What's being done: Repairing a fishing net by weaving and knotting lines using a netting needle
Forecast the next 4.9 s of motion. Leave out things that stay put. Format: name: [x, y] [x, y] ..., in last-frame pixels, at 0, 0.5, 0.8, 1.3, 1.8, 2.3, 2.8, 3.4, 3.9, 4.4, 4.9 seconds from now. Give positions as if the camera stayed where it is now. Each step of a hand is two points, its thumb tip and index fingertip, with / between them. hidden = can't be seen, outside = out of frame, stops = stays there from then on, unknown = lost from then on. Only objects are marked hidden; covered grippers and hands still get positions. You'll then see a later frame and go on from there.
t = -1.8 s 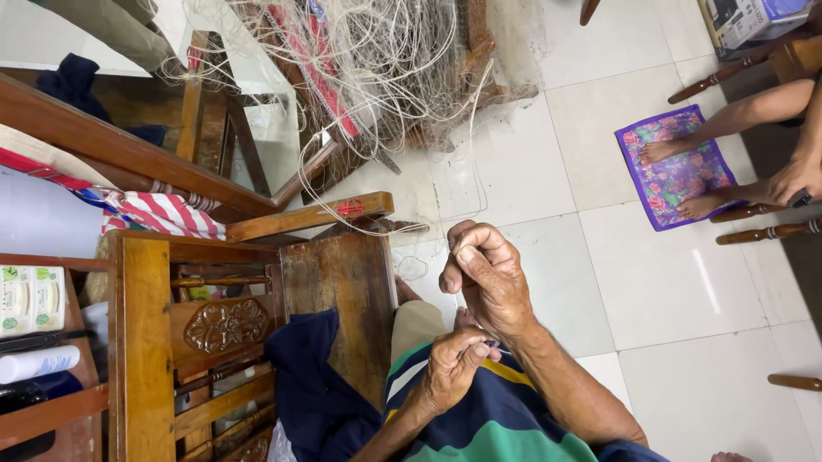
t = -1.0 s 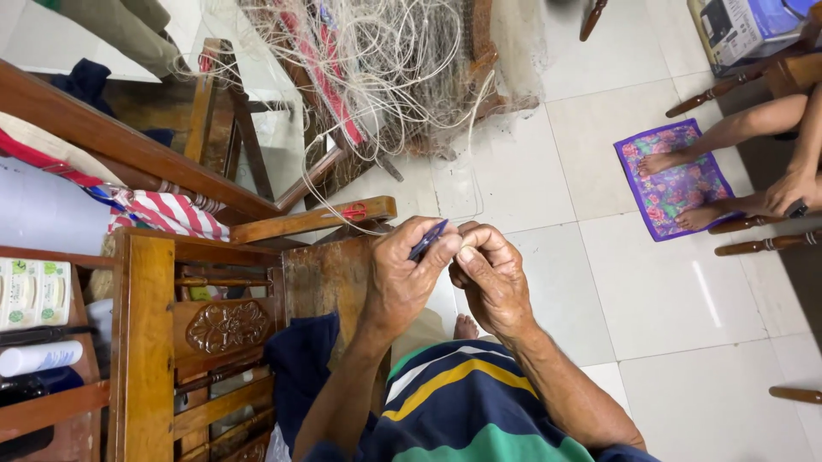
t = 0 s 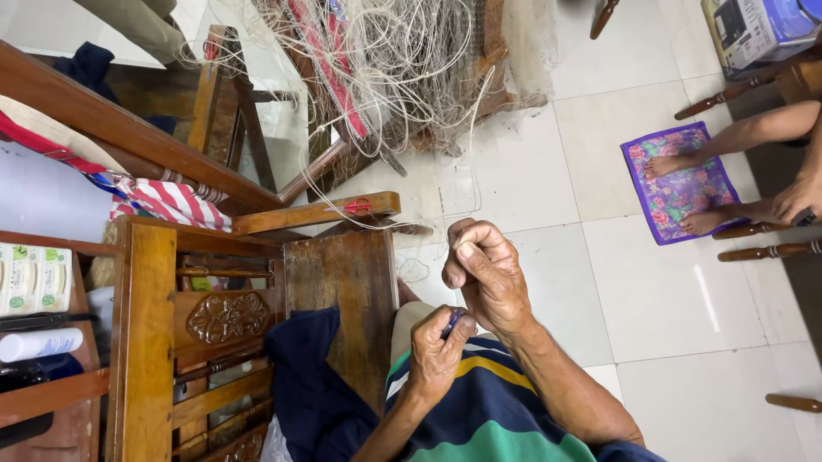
blue-purple netting needle: [451, 323] [450, 325] [400, 270] [411, 258] [426, 252] [416, 249] [410, 248] [404, 249] [400, 241] [398, 236] [384, 234]
white fishing net line: [455, 246] [457, 249] [453, 250] [456, 243] [460, 244] [455, 245] [449, 246] [443, 251] [463, 204] [444, 208] [447, 220]
left hand: [471, 317]/[467, 331] [472, 316]/[466, 329] [433, 261]/[428, 241] [435, 243]/[436, 248] [462, 244]/[456, 231] [449, 233]/[447, 236] [438, 233]/[439, 236] [433, 238]/[430, 240] [432, 230]/[429, 233] [428, 226]/[427, 231] [413, 224]/[412, 232]
right hand: [462, 247]/[464, 252] [461, 252]/[462, 256] [457, 251]/[457, 253] [464, 247]/[463, 251] [462, 245]/[462, 248] [465, 248]/[459, 248] [450, 256]/[453, 246] [448, 259]/[452, 242] [457, 208]/[450, 188] [444, 213]/[438, 202] [450, 224]/[442, 213]

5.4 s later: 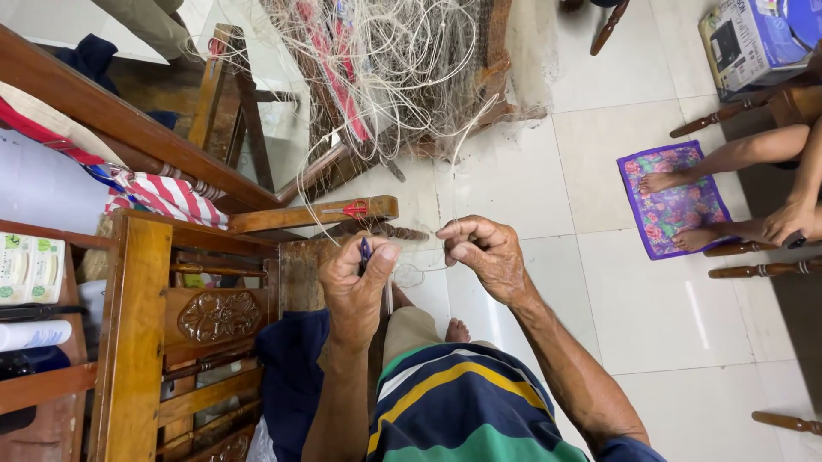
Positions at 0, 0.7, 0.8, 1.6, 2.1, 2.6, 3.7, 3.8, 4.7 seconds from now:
blue-purple netting needle: [363, 253] [374, 251] [377, 249] [396, 239] [416, 237] [416, 249] [357, 288] [363, 318] [423, 322]
white fishing net line: [444, 240] [449, 241] [449, 243] [460, 240] [450, 247] [449, 252] [446, 257] [442, 256] [442, 237]
left hand: [394, 245]/[396, 255] [405, 245]/[406, 251] [409, 244]/[409, 252] [425, 236]/[423, 247] [447, 235]/[448, 246] [445, 241]/[448, 243] [362, 301]/[383, 311] [373, 328]/[391, 353] [422, 311]/[440, 310]
right hand: [452, 248]/[442, 234] [461, 241]/[446, 239] [460, 243]/[446, 240] [478, 228]/[478, 224] [455, 247]/[455, 242] [447, 256]/[458, 246] [454, 249]/[458, 248] [452, 247]/[456, 246] [448, 230]/[452, 231]

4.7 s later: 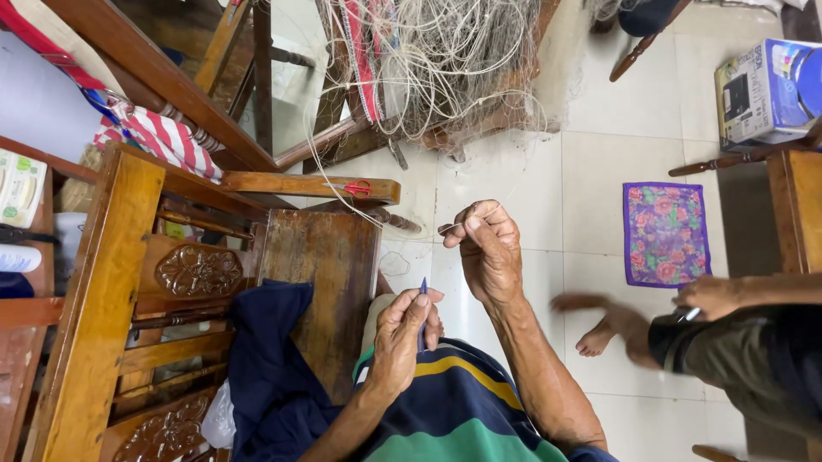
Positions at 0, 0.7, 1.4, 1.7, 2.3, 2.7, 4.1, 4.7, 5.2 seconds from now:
blue-purple netting needle: [423, 308] [423, 243] [437, 256] [369, 261] [340, 269] [444, 210] [480, 213] [500, 193] [488, 187]
white fishing net line: [459, 226] [451, 240] [447, 249] [452, 248] [506, 252] [524, 262] [547, 263] [559, 264] [567, 267]
left hand: [424, 297]/[442, 299] [419, 255]/[413, 244] [429, 263]/[435, 247] [371, 269]/[371, 254] [335, 277]/[345, 262] [460, 219]/[458, 183] [501, 226]/[502, 227] [520, 205]/[524, 201] [491, 203]/[505, 200]
right hand: [468, 220]/[471, 222] [467, 237]/[469, 235] [451, 244]/[454, 243] [459, 242]/[462, 244] [518, 246]/[519, 246] [535, 263]/[536, 262] [558, 261]/[557, 263] [570, 262]/[573, 260] [578, 266]/[580, 266]

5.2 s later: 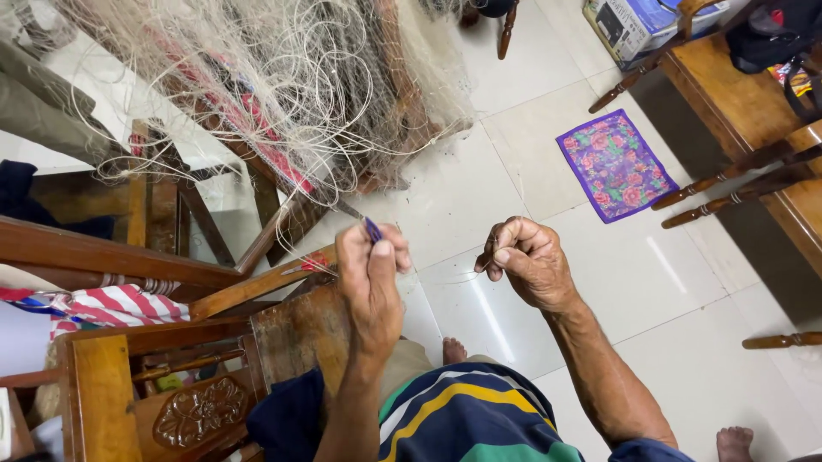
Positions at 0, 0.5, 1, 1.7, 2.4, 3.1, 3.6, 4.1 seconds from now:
blue-purple netting needle: [372, 231] [301, 291] [424, 235] [432, 235] [447, 226] [463, 288] [459, 327] hidden
white fishing net line: [489, 258] [487, 264] [491, 264] [491, 263] [491, 263] [475, 261] [456, 275] [456, 271]
left hand: [380, 244]/[394, 234] [310, 298]/[314, 276] [402, 242]/[409, 235] [403, 233]/[411, 240] [421, 222]/[426, 226] [449, 288]/[459, 282] [464, 322]/[464, 314] [473, 394]/[475, 406]
right hand: [497, 253]/[500, 251] [494, 257]/[498, 261] [498, 257]/[502, 255] [497, 259]/[501, 256] [497, 259]/[501, 256] [480, 257]/[483, 254] [459, 270]/[463, 270] [460, 265]/[463, 265]

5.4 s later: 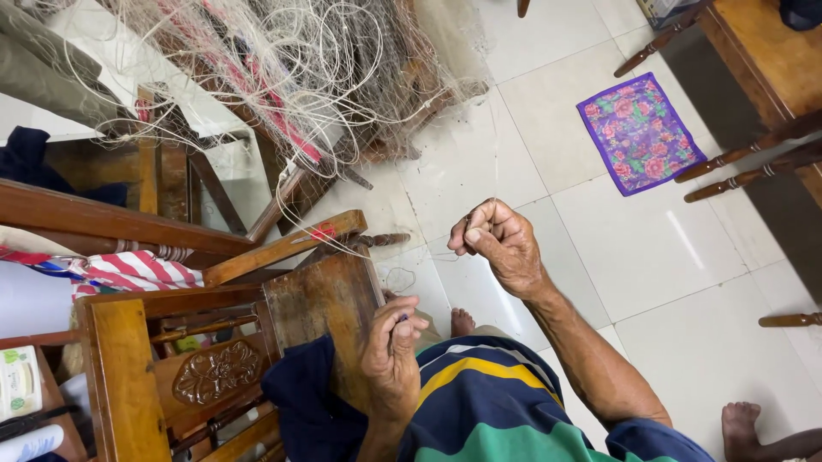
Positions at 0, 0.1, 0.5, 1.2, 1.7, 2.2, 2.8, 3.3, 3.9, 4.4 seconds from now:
blue-purple netting needle: [401, 321] [403, 315] [420, 319] [454, 329] [431, 339] [435, 329] [429, 330] [388, 302] [406, 259] [301, 281]
white fishing net line: [465, 239] [464, 239] [457, 240] [445, 249] [441, 254] [440, 255] [437, 255] [444, 254] [455, 258] [452, 260]
left hand: [401, 327]/[412, 314] [405, 322]/[410, 307] [420, 323]/[430, 320] [458, 334]/[472, 319] [447, 326]/[459, 313] [451, 318]/[458, 306] [442, 317]/[453, 306] [393, 305]/[399, 289] [402, 267]/[403, 249] [278, 292]/[275, 275]
right hand: [467, 232]/[472, 233] [467, 230]/[470, 231] [461, 230]/[466, 230] [447, 240]/[453, 245] [446, 245]/[450, 247] [444, 245]/[452, 251] [441, 248]/[449, 250] [449, 248]/[458, 248] [458, 248]/[464, 251] [456, 251]/[463, 254]

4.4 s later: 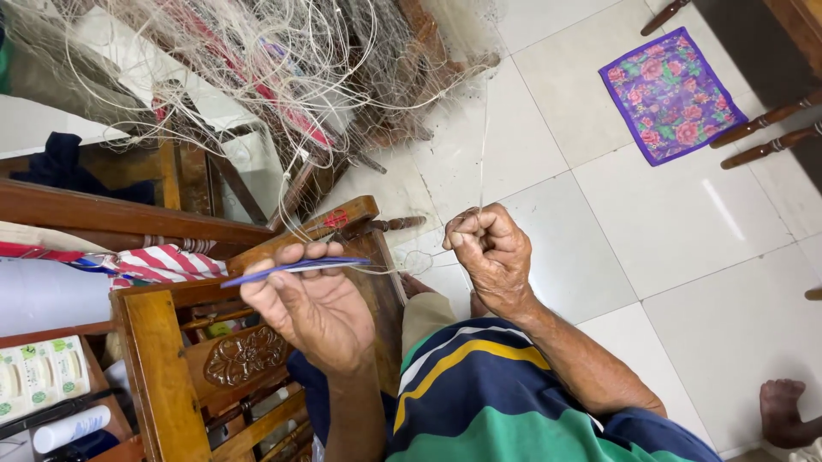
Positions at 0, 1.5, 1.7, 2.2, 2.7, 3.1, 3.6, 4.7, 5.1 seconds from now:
blue-purple netting needle: [295, 268] [418, 244] [369, 272] [338, 350] [454, 366] [436, 367] [381, 360] [447, 342] [434, 347]
white fishing net line: [451, 241] [461, 242] [465, 238] [447, 241] [431, 233] [419, 239] [416, 245] [409, 256] [407, 253]
left hand: [273, 280]/[270, 264] [404, 251]/[401, 238] [361, 288]/[355, 267] [338, 360]/[340, 348] [463, 364]/[470, 357] [436, 365]/[440, 359] [382, 363]/[384, 351] [448, 340]/[450, 331] [438, 340]/[441, 332]
right hand: [454, 232]/[462, 235] [465, 236]/[476, 237] [468, 232]/[477, 231] [451, 233]/[460, 234] [431, 223]/[441, 225] [420, 229]/[429, 232] [417, 238]/[425, 238] [408, 247]/[414, 252] [404, 243]/[412, 248]

